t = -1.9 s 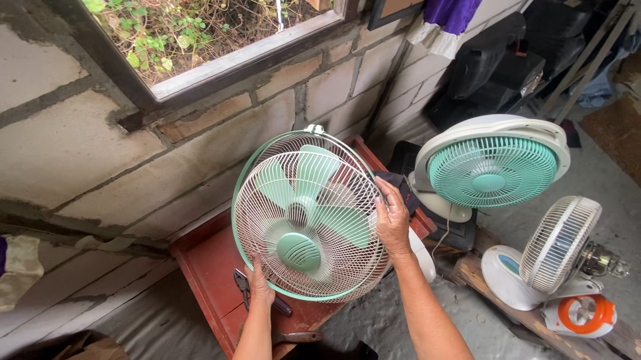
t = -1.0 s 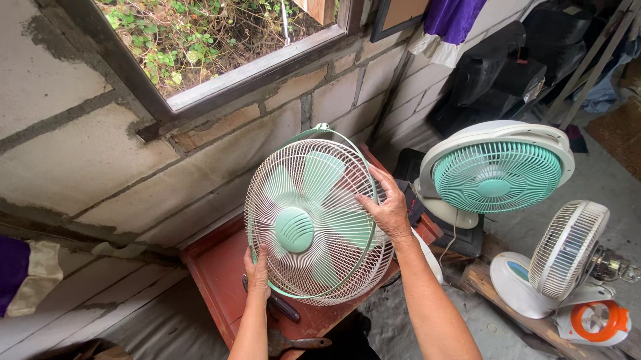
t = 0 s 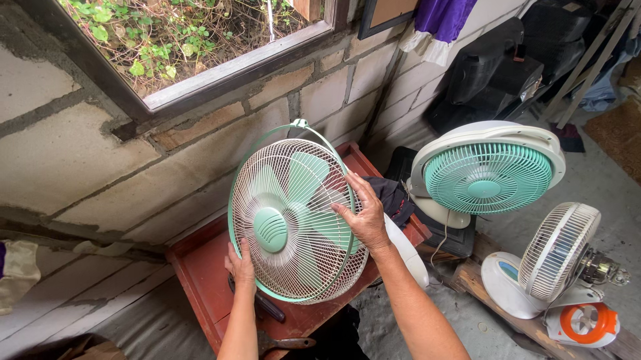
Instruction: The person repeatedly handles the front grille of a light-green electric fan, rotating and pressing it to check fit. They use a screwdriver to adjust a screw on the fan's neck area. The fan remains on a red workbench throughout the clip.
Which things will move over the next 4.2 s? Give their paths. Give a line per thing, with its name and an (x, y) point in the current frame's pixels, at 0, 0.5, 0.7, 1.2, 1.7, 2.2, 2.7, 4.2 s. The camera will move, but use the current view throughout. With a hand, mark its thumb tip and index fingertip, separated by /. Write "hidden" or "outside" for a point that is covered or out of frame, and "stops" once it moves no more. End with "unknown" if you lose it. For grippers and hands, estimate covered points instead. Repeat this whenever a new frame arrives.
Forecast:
light-green grille retaining ring: (292, 212) (292, 213) (291, 209) (289, 210) (293, 215) (296, 235) (292, 228) (298, 223)
left hand: (244, 239)/(229, 243) (263, 244)/(234, 230) (261, 239)/(234, 228) (266, 237)/(232, 225) (281, 258)/(233, 227) (281, 256)/(233, 228) (281, 253)/(244, 228) (280, 227)/(246, 219)
right hand: (331, 207)/(345, 175) (333, 210)/(347, 180) (330, 210)/(345, 182) (337, 205)/(350, 181) (353, 226)/(361, 203) (368, 225)/(372, 211) (359, 218)/(367, 204) (358, 209)/(360, 204)

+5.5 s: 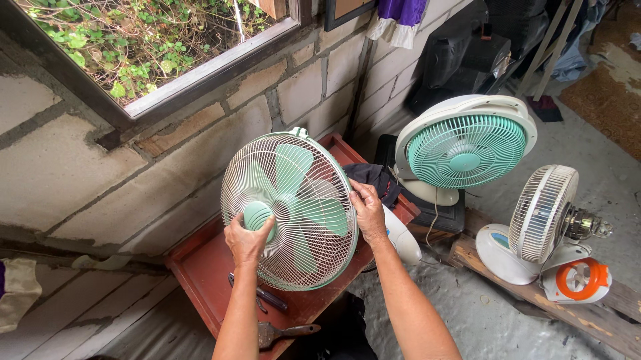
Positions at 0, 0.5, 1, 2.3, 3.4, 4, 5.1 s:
purple-handled screwdriver: (265, 295) (265, 295) (265, 295) (265, 295) (265, 295) (265, 295) (255, 286)
left hand: (273, 218)/(240, 215) (271, 218)/(238, 215) (271, 216)/(238, 215) (277, 227)/(246, 215) (257, 254)/(234, 249) (239, 328)/(222, 325) (229, 328)/(220, 320)
right hand: (350, 191)/(347, 180) (345, 195)/(345, 184) (348, 193)/(347, 185) (349, 196)/(353, 185) (345, 212)/(352, 196) (295, 279)/(291, 269) (272, 297)/(274, 285)

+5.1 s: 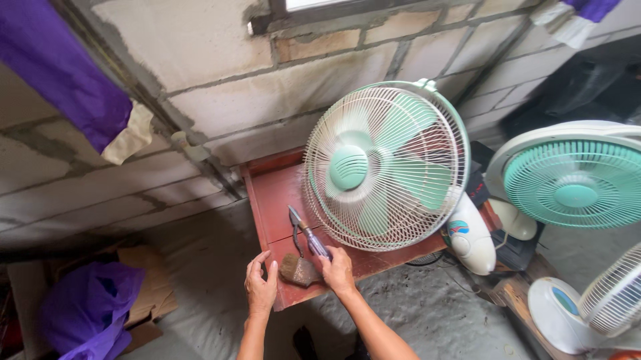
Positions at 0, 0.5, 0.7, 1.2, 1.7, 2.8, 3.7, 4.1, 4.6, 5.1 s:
white wire front fan grille with green hub: (375, 168) (375, 168) (375, 168) (375, 168) (376, 171) (367, 175) stops
light-green grille retaining ring: (390, 164) (390, 164) (390, 164) (390, 164) (390, 164) (382, 177) stops
purple-handled screwdriver: (309, 237) (318, 229) (329, 225) (407, 175) (496, 130) (495, 102) (466, 120) stops
left hand: (274, 263)/(268, 252) (295, 218)/(295, 209) (313, 206)/(309, 194) (380, 159)/(377, 149) (404, 140)/(388, 122) (406, 106)/(400, 101) (403, 107)/(400, 100) (403, 107)/(399, 101) (403, 115)/(399, 102) (407, 122)/(399, 101)
right hand: (320, 255)/(325, 245) (341, 257)/(342, 241) (354, 255)/(356, 237) (415, 202)/(423, 180) (489, 150)/(497, 142) (489, 133)/(494, 113) (464, 134)/(465, 136) (463, 132)/(466, 133) (457, 136)/(459, 134) (458, 140)/(467, 130)

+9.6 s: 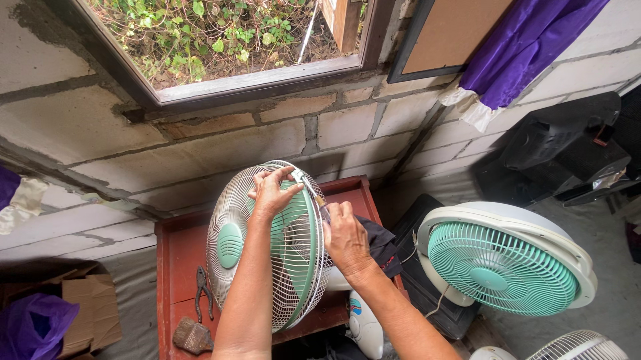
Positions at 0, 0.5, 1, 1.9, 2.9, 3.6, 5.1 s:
purple-handled screwdriver: (324, 210) (322, 208) (327, 214) (325, 210) (294, 241) (193, 283) (191, 294)
left hand: (304, 189)/(293, 170) (305, 189)/(293, 169) (305, 190)/(294, 170) (304, 191)/(292, 171) (250, 224)/(238, 208) (130, 315)/(119, 306) (218, 265)/(203, 255)
right hand: (323, 223)/(331, 213) (315, 217)/(331, 202) (329, 208)/(326, 206) (323, 221)/(333, 209) (297, 255)/(301, 244) (195, 299)/(197, 281) (284, 253)/(301, 236)

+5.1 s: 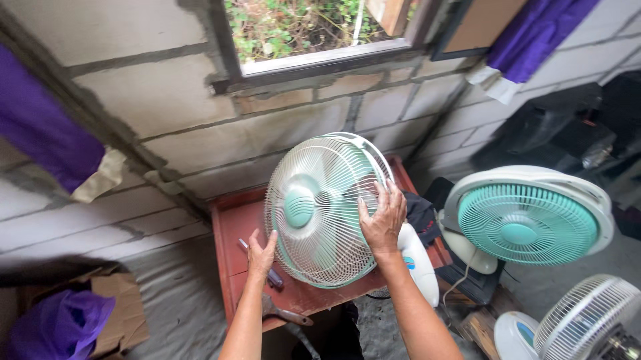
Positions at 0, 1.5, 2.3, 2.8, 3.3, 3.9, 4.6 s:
left hand: (276, 232)/(254, 229) (282, 222)/(260, 226) (279, 223)/(283, 231) (279, 222)/(277, 236) (279, 222)/(283, 231) (277, 220)/(260, 234) (280, 221)/(263, 233)
right hand: (360, 200)/(376, 182) (375, 181)/(379, 172) (383, 175)/(386, 170) (387, 175)/(386, 171) (388, 180)/(387, 174) (388, 189)/(387, 179) (376, 156)/(380, 150)

